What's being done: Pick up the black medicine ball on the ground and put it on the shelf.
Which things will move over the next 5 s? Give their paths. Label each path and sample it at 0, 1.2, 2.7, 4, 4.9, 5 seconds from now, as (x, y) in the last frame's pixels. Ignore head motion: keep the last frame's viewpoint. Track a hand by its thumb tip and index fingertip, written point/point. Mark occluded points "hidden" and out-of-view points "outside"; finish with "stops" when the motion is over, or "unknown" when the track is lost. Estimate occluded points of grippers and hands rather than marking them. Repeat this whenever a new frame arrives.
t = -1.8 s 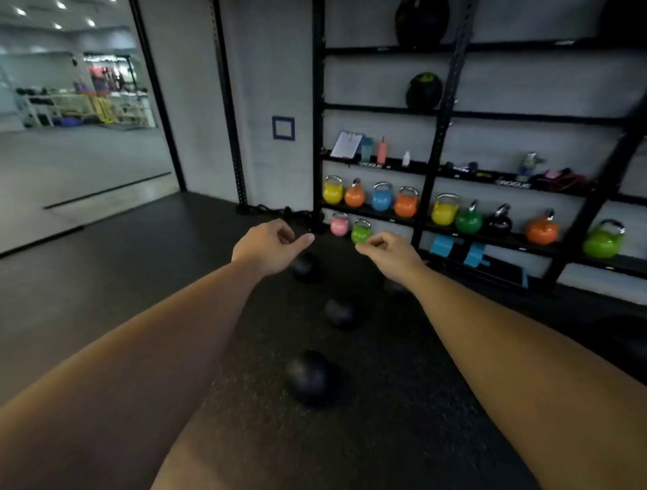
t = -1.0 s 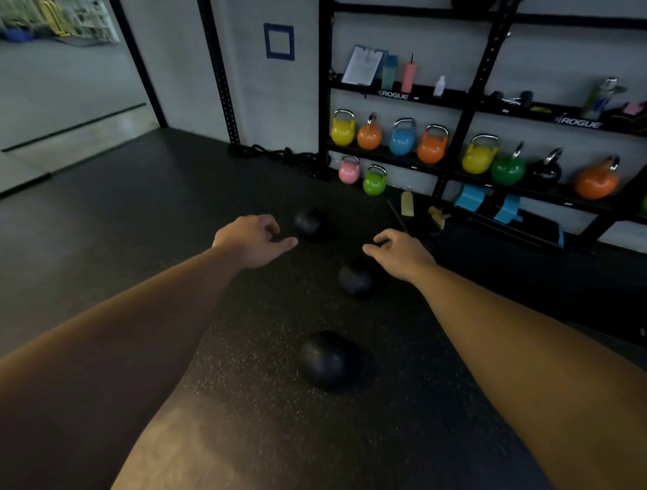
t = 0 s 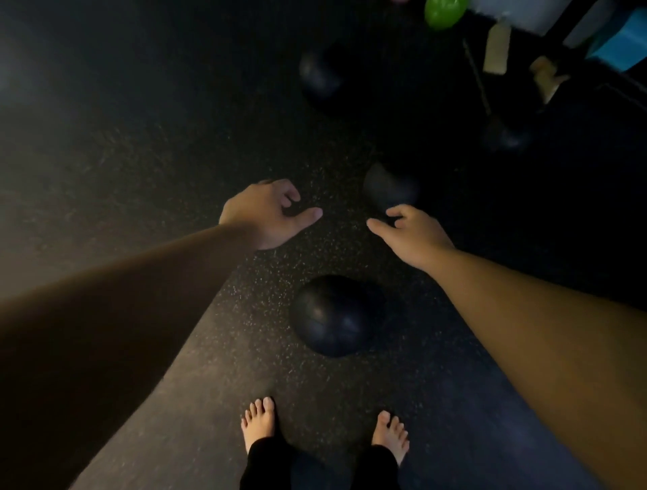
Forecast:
black medicine ball: (333, 315) (363, 222) hidden outside outside outside
left hand: (324, 208)/(300, 204) (362, 182)/(327, 176) unknown
right hand: (366, 219)/(383, 211) (389, 189)/(409, 190) unknown

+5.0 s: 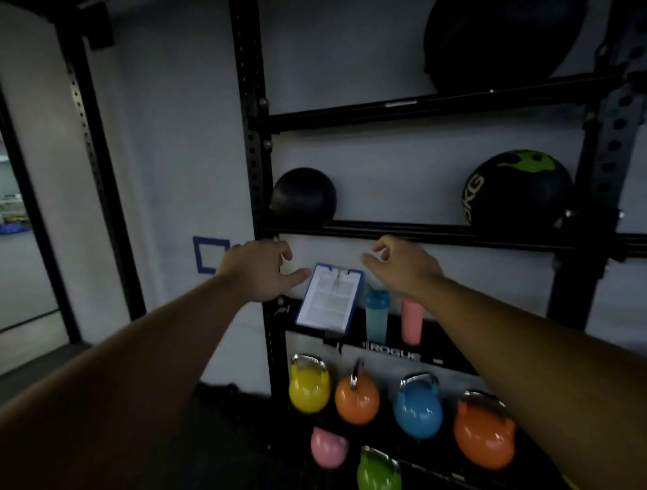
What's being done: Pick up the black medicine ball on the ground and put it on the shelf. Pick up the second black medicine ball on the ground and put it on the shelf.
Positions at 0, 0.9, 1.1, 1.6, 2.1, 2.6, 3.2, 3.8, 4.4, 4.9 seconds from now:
black medicine ball: outside outside outside outside outside outside outside (242, 318) (325, 193) (360, 194)
left hand: (312, 268)/(290, 259) outside outside outside outside outside outside (224, 291)/(235, 273) (314, 163)/(304, 159) (360, 172)/(356, 158)
right hand: (361, 255)/(372, 252) outside outside outside outside outside outside (229, 307)/(284, 290) (320, 176)/(367, 157) (373, 173)/(390, 171)

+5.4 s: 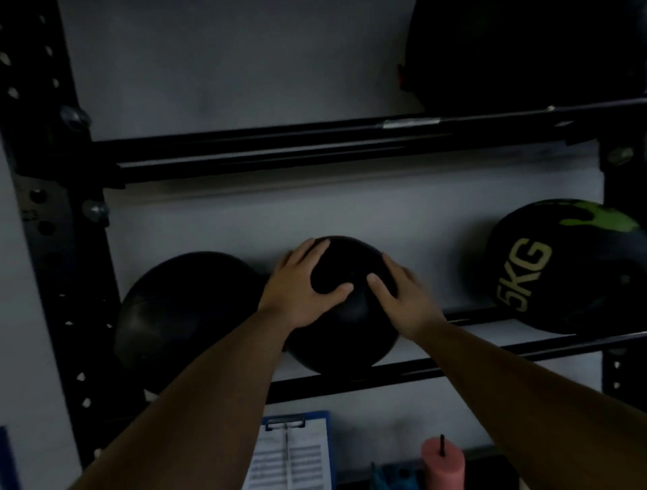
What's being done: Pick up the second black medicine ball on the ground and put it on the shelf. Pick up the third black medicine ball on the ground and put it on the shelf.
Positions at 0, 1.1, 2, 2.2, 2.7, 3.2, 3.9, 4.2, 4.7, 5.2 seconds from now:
black medicine ball: (341, 305) (333, 291) stops

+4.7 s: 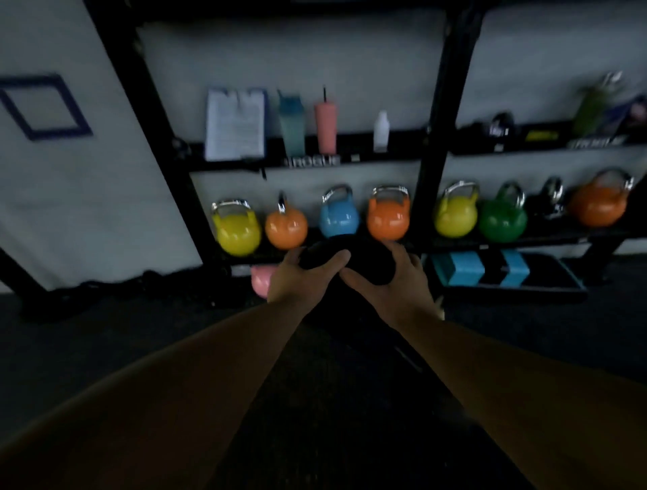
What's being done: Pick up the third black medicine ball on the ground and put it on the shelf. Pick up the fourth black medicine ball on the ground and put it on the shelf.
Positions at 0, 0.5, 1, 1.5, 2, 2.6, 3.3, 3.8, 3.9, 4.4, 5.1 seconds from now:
black medicine ball: (349, 291) hidden outside outside outside outside outside outside hidden hidden hidden
left hand: (342, 239)/(309, 238) outside outside outside outside outside outside outside outside outside outside/(619, 74)
right hand: (342, 261)/(378, 229) outside outside outside outside outside outside outside outside outside outside

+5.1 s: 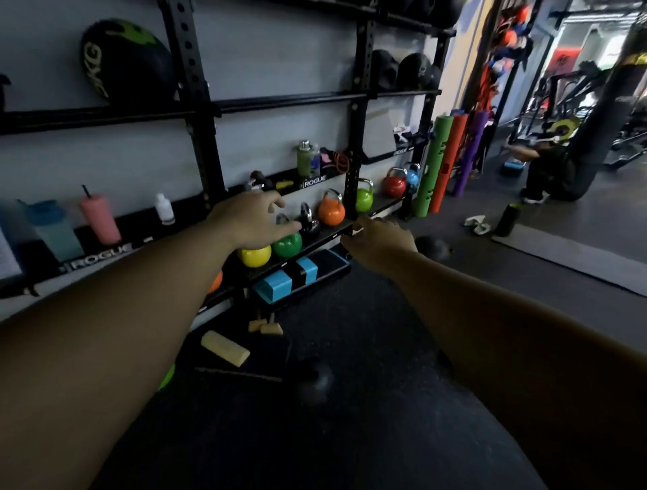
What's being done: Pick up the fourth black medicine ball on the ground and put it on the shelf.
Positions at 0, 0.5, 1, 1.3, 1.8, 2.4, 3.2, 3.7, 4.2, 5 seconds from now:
black medicine ball: (309, 381) (309, 381) (309, 381) (309, 381) (312, 377) (302, 314) (311, 82) (265, 37) (241, 72) (246, 73)
left hand: (303, 225)/(285, 209) (310, 253)/(297, 249) (306, 318)/(295, 320) (308, 347)/(297, 349) (304, 360)/(294, 370) (298, 300)/(283, 307) (303, 63)/(281, 72) (261, 12)/(241, 18) (237, 55)/(227, 50) (243, 64)/(232, 53)
right hand: (342, 234)/(354, 228) (324, 254)/(332, 254) (321, 326)/(327, 320) (315, 353)/(321, 346) (311, 365)/(320, 356) (306, 303)/(313, 299) (315, 71)/(317, 65) (269, 26)/(278, 19) (238, 53)/(234, 54) (241, 58)/(237, 53)

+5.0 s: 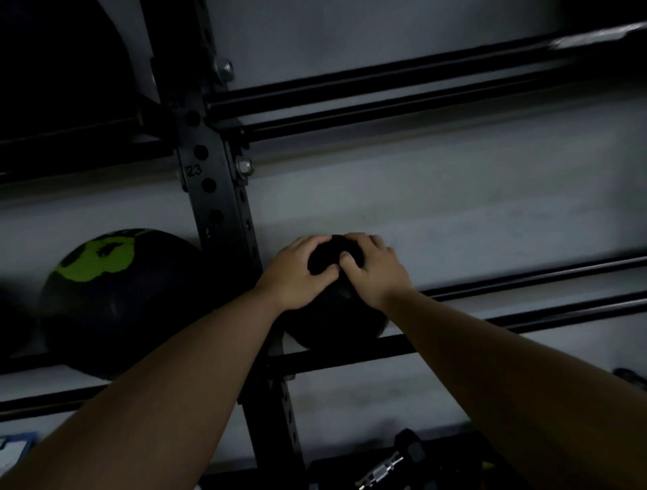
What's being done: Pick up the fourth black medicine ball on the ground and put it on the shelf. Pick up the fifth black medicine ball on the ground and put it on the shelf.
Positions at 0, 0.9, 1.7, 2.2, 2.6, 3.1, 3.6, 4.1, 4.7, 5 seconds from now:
left hand: (341, 267)/(331, 240) outside unknown

